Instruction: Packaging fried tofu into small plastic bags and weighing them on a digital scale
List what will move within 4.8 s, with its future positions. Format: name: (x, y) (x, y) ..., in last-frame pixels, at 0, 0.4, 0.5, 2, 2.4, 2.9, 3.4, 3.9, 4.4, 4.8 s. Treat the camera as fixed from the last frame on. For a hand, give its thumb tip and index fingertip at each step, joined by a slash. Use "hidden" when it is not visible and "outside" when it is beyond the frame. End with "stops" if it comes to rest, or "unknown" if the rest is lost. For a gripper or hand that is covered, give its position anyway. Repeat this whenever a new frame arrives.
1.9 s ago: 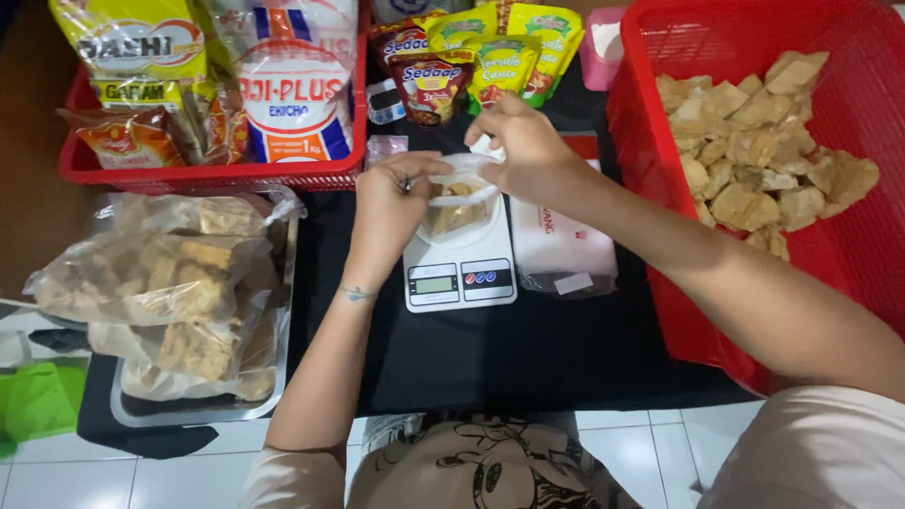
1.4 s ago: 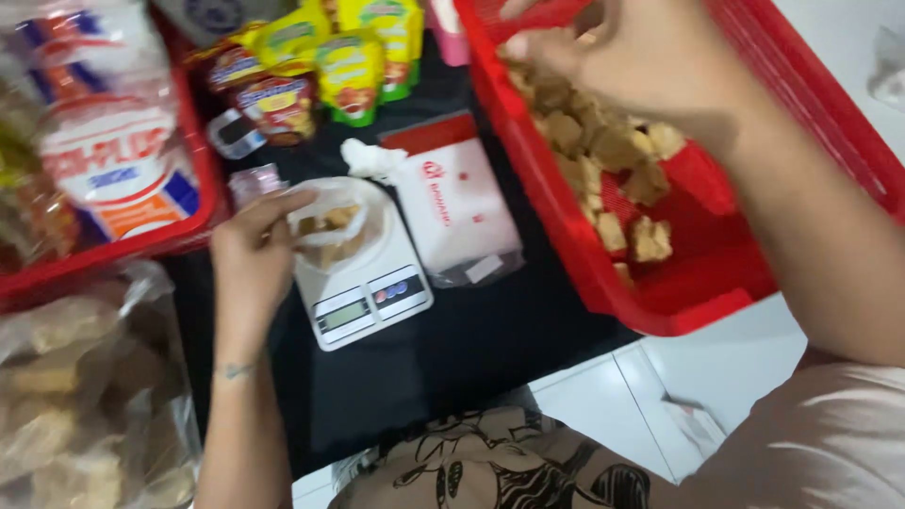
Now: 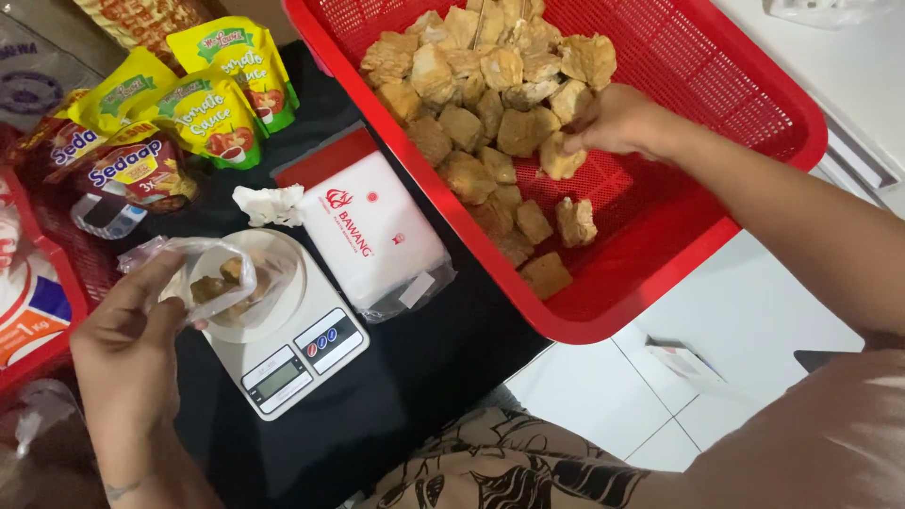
small clear plastic bag of tofu: (226, 283) (228, 286) (225, 288) (192, 305) (191, 306) (184, 318) (179, 326) (195, 318) (198, 310) (187, 313)
fried tofu chunk: (561, 156) (555, 165) (553, 164) (176, 199) (117, 257) (91, 306) (146, 301) (141, 311) (179, 301) (161, 300)
left hand: (183, 308)/(175, 253) (183, 310)/(181, 257) (186, 311)/(186, 258) (155, 319)/(173, 257) (155, 316)/(167, 254) (144, 323)/(156, 257) (141, 328)/(150, 257) (164, 326)/(160, 252) (170, 329)/(171, 260) (140, 315)/(164, 266)
right hand: (558, 155)/(586, 129) (544, 168)/(582, 156) (543, 172)/(567, 152) (231, 166)/(265, 168) (178, 216)/(198, 222) (145, 273)/(153, 276) (188, 275)/(187, 253) (199, 285)/(197, 261) (226, 259)/(208, 253) (219, 266)/(183, 278)

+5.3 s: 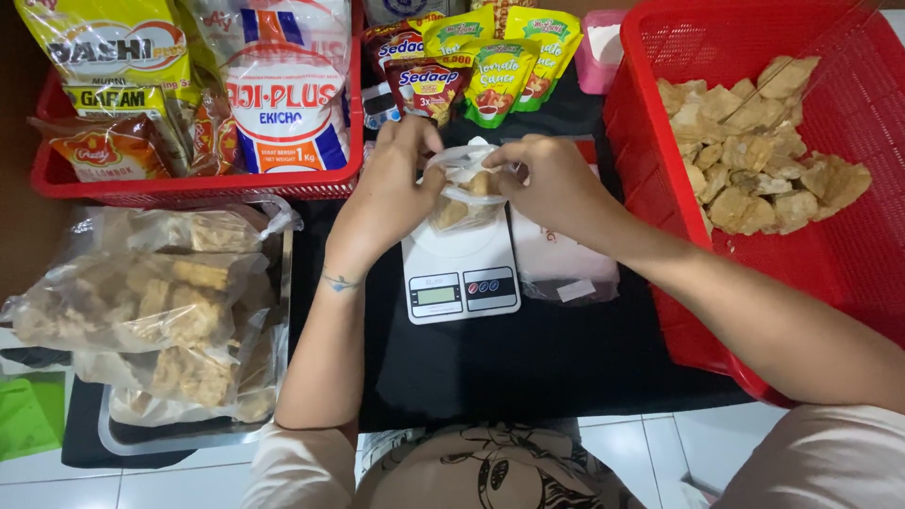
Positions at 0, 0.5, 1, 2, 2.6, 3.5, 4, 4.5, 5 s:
rectangular fried tofu piece: hidden hidden hidden hidden hidden hidden hidden (808, 148) (706, 87)
left hand: (439, 171)/(438, 146) (443, 156)/(430, 134) (431, 166)/(427, 145) (424, 163)/(428, 150) (417, 166)/(430, 148) (419, 168)/(432, 149) (415, 169)/(432, 151) (431, 170)/(450, 151) (432, 173)/(456, 153)
right hand: (504, 176)/(487, 165) (500, 159)/(489, 140) (507, 161)/(495, 135) (780, 223)/(750, 225) (752, 226)/(700, 207) (738, 219)/(715, 195) (720, 237)/(735, 211) (824, 156)/(841, 164) (725, 98)/(751, 111)

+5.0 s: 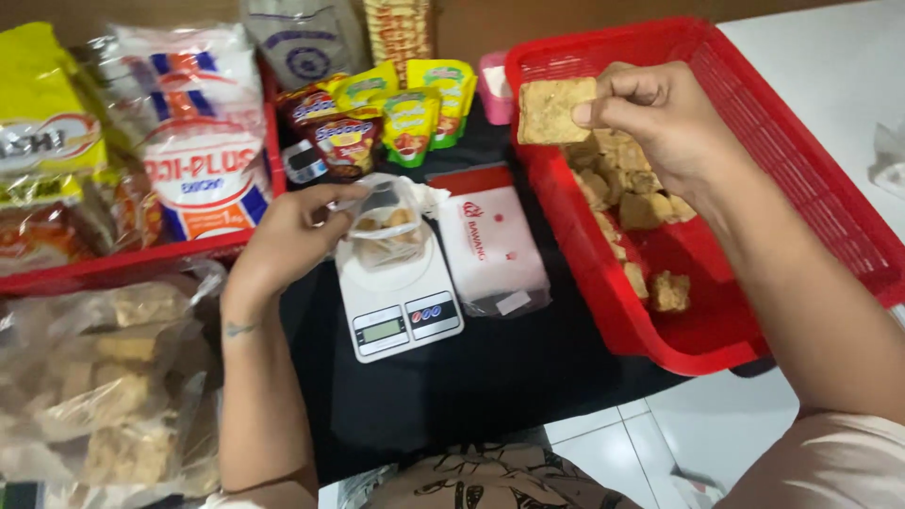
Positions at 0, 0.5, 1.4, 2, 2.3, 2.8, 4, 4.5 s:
small clear plastic bag of tofu: (383, 226) (379, 227) (372, 232) (365, 238) (366, 237) (369, 235) (393, 227) (383, 228)
rectangular fried tofu piece: (556, 110) (495, 117) (377, 195) hidden hidden hidden hidden hidden
right hand: (573, 117)/(594, 125) (513, 123)/(527, 131) (401, 199)/(394, 178) (357, 215)/(365, 209) (382, 232)/(378, 225) (375, 234)/(372, 219) (619, 100)/(641, 75) (680, 155)/(672, 163)

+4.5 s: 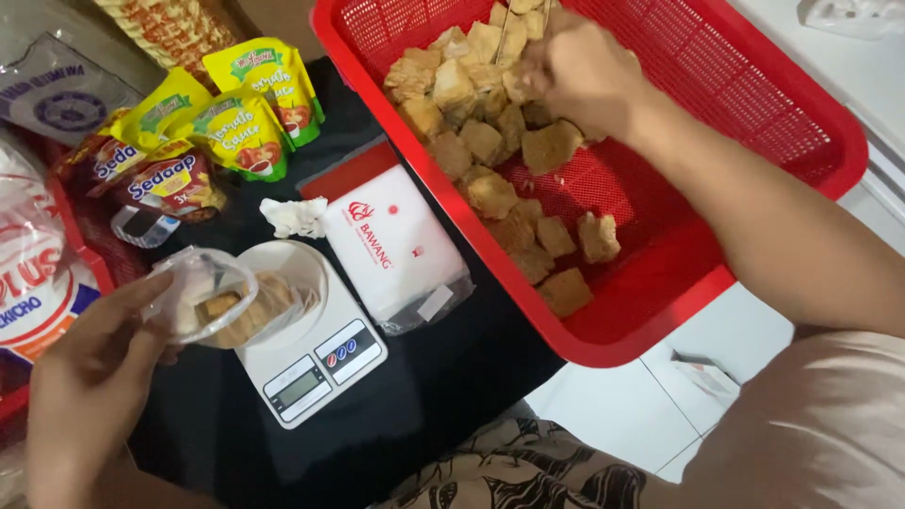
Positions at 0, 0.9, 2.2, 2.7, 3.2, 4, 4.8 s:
small clear plastic bag of tofu: (226, 303) (225, 301) (230, 299) (227, 304) (215, 318) (190, 351) (220, 310)
square fried tofu piece: hidden hidden outside outside (228, 168) (179, 304) (230, 272)
left hand: (160, 320)/(166, 274) (159, 318)/(167, 274) (156, 323)/(175, 278) (159, 327)/(178, 270) (164, 323)/(178, 273) (153, 346)/(163, 290) (158, 339)/(151, 285)
right hand: (558, 77)/(551, 92) (527, 111)/(520, 119) outside (508, 2)/(555, 42) (246, 173)/(243, 143) (187, 309)/(198, 284) (239, 270)/(224, 237)

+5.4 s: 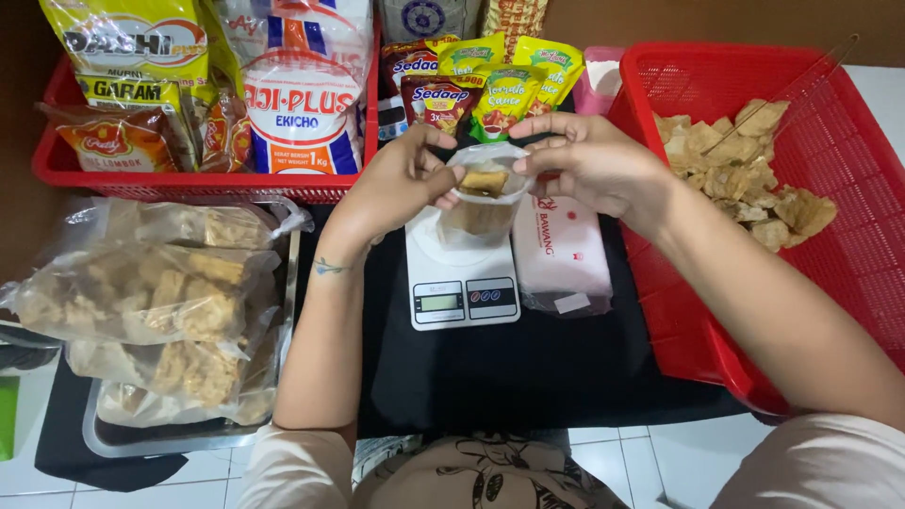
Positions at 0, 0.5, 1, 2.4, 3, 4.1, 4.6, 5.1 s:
small clear plastic bag of tofu: (482, 194) (476, 200) (483, 196) (502, 204) (498, 201) stops
square fried tofu piece: hidden hidden hidden (742, 239) (715, 242) (754, 136) (669, 109) (562, 135)
left hand: (456, 178)/(452, 148) (443, 175)/(446, 151) (447, 154)/(437, 147) (455, 172)/(475, 160) (455, 170)/(473, 156) (456, 174)/(478, 159) (461, 176)/(486, 160) (466, 175)/(492, 162)
right hand: (516, 169)/(513, 135) (524, 178)/(511, 139) (516, 183)/(515, 144) (759, 180)/(755, 193) (719, 254)/(728, 239) (778, 138)/(791, 131) (700, 104)/(704, 93) (587, 123)/(590, 108)

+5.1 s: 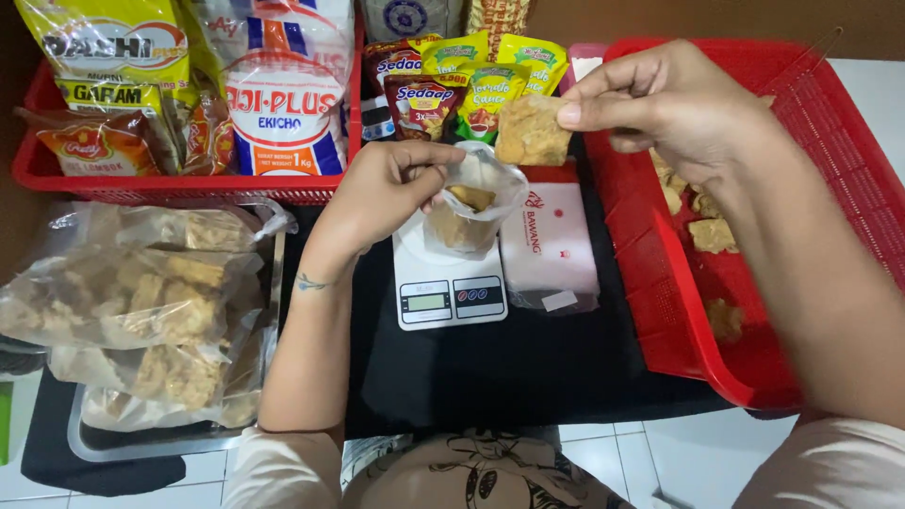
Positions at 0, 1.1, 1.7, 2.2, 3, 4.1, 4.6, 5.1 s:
small clear plastic bag of tofu: (470, 202) (457, 204) (467, 204) (463, 208) (464, 201) (499, 214) (499, 205) (486, 201)
left hand: (441, 173)/(468, 160) (440, 179)/(464, 153) (436, 183)/(461, 167) (462, 184)/(427, 139) (466, 185)/(448, 170) (465, 186)/(503, 180) (467, 168)/(491, 165) (454, 162)/(468, 149)
right hand: (559, 119)/(562, 104) (464, 206)/(464, 203) (503, 178)/(491, 159) (468, 167)/(483, 144) (476, 167)/(482, 145) (521, 185)/(504, 174) (758, 145)/(741, 156) (704, 182)/(700, 184)

